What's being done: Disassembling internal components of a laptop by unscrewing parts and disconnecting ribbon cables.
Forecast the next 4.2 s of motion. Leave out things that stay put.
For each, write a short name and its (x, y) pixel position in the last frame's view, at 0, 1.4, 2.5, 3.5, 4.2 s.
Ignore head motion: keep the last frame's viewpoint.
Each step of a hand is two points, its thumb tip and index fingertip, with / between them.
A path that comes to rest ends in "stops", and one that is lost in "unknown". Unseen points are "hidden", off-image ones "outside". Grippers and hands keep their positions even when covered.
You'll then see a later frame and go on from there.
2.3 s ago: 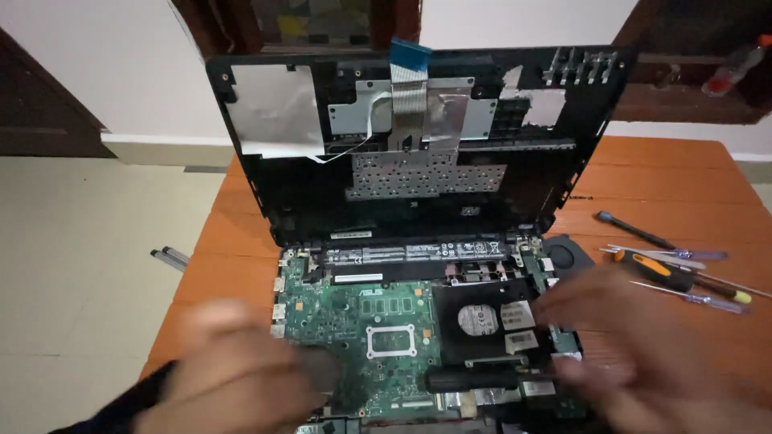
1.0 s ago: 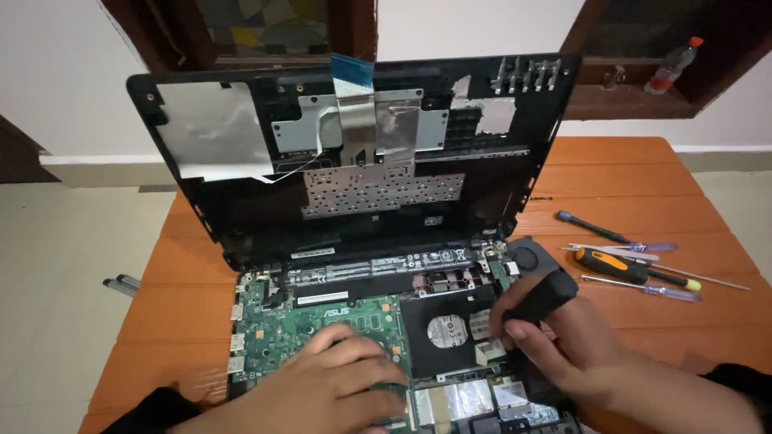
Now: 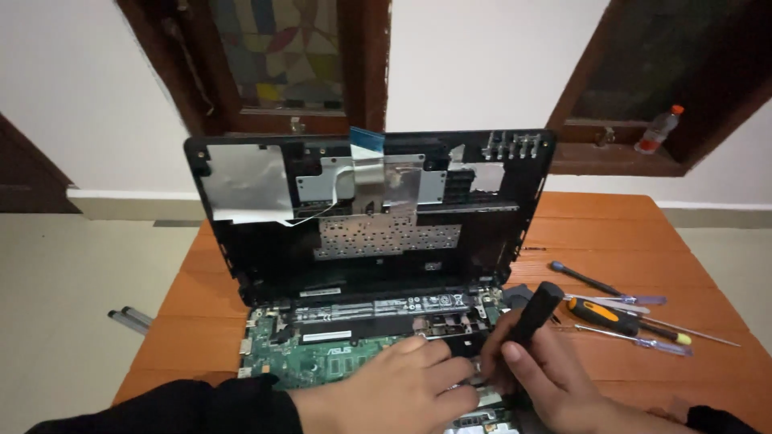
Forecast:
black-handled screwdriver: (528, 323) (537, 363) (497, 273) (484, 277) (480, 285)
left hand: (464, 405)/(460, 397) (430, 390)/(429, 402) (421, 351)/(412, 354) (402, 350)/(417, 342) (401, 347)/(412, 342)
right hand: (506, 342)/(489, 361) (509, 362)/(493, 352) (477, 278)/(462, 282) (463, 288)/(461, 257) (500, 281)/(459, 257)

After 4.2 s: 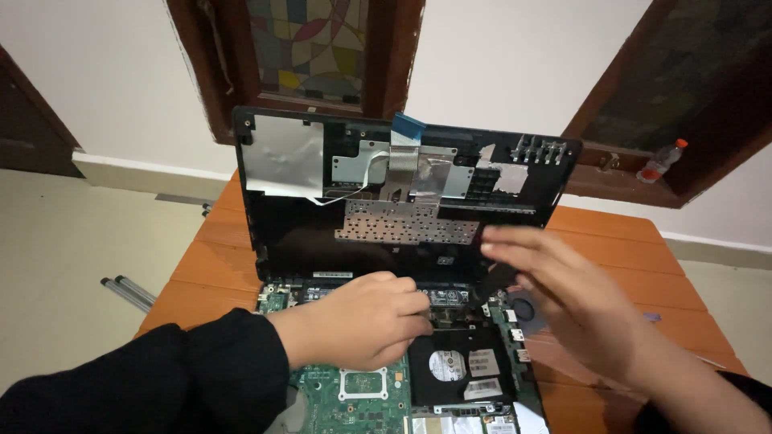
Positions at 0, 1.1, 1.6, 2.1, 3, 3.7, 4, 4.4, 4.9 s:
black-handled screwdriver: (507, 278) (514, 293) (517, 291) (535, 287) (527, 280) (531, 289) (523, 292) stops
right hand: (520, 280)/(485, 252) (513, 278)/(516, 282) (520, 278)/(515, 289) (533, 266)/(533, 282) (532, 270)/(513, 267) (532, 293)/(510, 294) (513, 282)/(516, 264) (530, 289)/(538, 279) (526, 295)/(534, 281)

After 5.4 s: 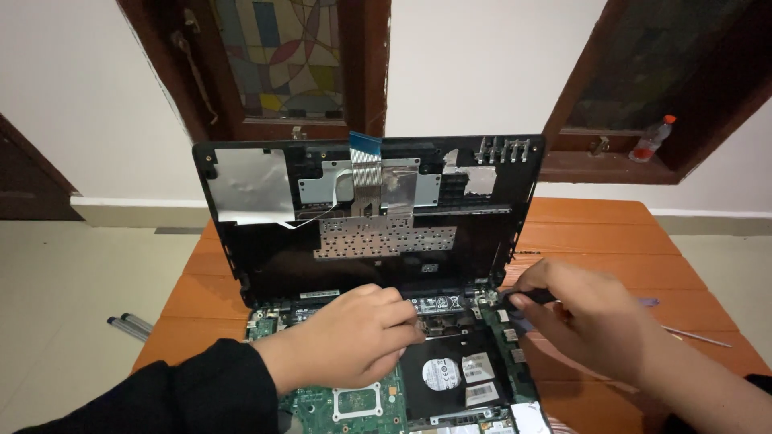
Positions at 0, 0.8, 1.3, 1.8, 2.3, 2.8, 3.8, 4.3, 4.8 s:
black-handled screwdriver: (521, 298) (518, 320) (541, 325) (504, 363) (481, 381) (490, 357) (539, 346) (552, 362) (525, 338)
left hand: (401, 345)/(419, 340) (389, 363)/(406, 357) (351, 412)/(355, 392) (355, 394)/(374, 356) (369, 407)/(384, 386) (370, 404)/(383, 390) outside/(429, 424) outside/(426, 423) outside/(425, 425)
right hand: (524, 303)/(524, 296) (509, 327)/(501, 321) (538, 327)/(536, 319) (480, 373)/(474, 367) (466, 397)/(451, 351) (465, 373)/(455, 342) (504, 353)/(494, 324) (519, 368)/(502, 350) (499, 352)/(492, 337)

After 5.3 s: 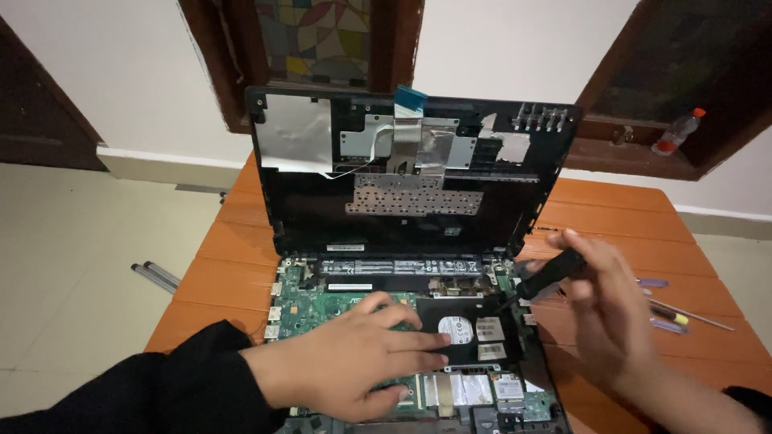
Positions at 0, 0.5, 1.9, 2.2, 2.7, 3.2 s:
black-handled screwdriver: (543, 277) (554, 296) (511, 267) (516, 270) (499, 300) hidden
left hand: (405, 391)/(444, 367) (404, 389)/(443, 366) (409, 394)/(450, 368) (408, 391)/(447, 364) (407, 395)/(446, 368) (416, 385)/(430, 380)
right hand: (580, 283)/(565, 237) (555, 303)/(566, 281) (502, 282)/(493, 254) (522, 288)/(507, 240) (498, 315)/(478, 272) (467, 373)/(440, 320)

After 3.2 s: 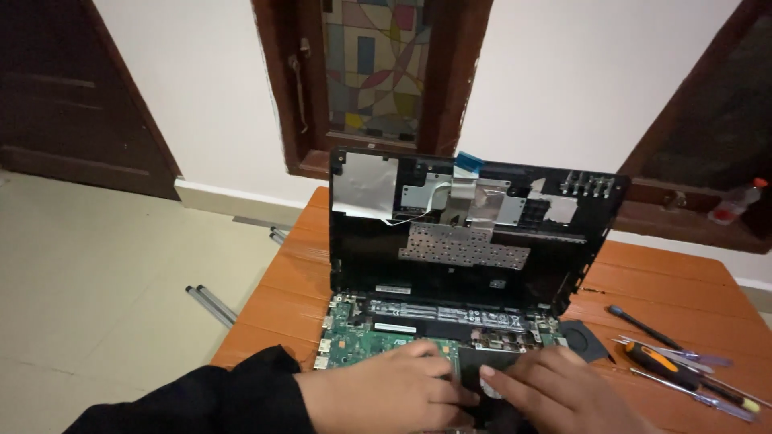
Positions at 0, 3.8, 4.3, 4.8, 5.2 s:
black-handled screwdriver: hidden (504, 388) (504, 388) (495, 390) (501, 364)
left hand: (457, 430)/(470, 428) outside/(472, 412) outside/(477, 413) outside/(479, 421) outside/(462, 422)

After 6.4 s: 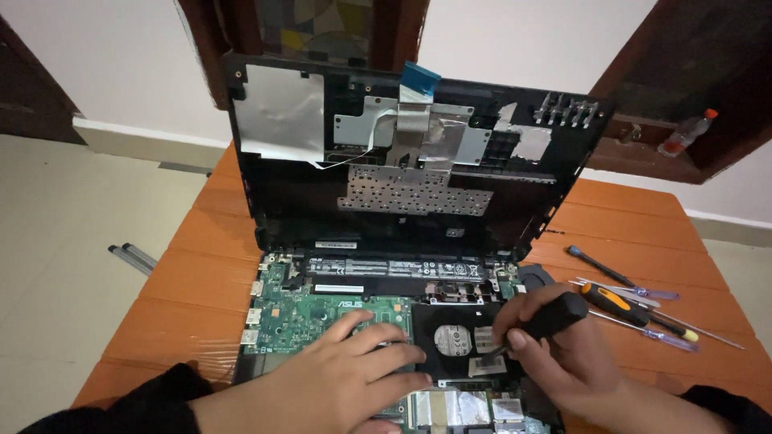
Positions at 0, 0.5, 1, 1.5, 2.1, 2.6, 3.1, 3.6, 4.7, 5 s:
black-handled screwdriver: (543, 323) (549, 337) (582, 311) (577, 316) (552, 305) (546, 290) (549, 289) (548, 295) stops
left hand: (405, 429)/(427, 382) (456, 411)/(458, 369) (453, 406)/(487, 367) (457, 411)/(474, 379) (451, 410)/(463, 387) (452, 409)/(487, 367) (456, 409)/(493, 378) (469, 418)/(512, 374) (459, 410)/(456, 374) (449, 388)/(435, 377)
right hand: (519, 335)/(523, 321) (513, 351)/(522, 330) (548, 324)/(552, 311) (537, 328)/(550, 312) (517, 317)/(522, 305) (511, 297)/(516, 292) (510, 299)/(506, 298) (509, 306)/(512, 296) (511, 305)/(510, 298) (510, 314)/(508, 301)

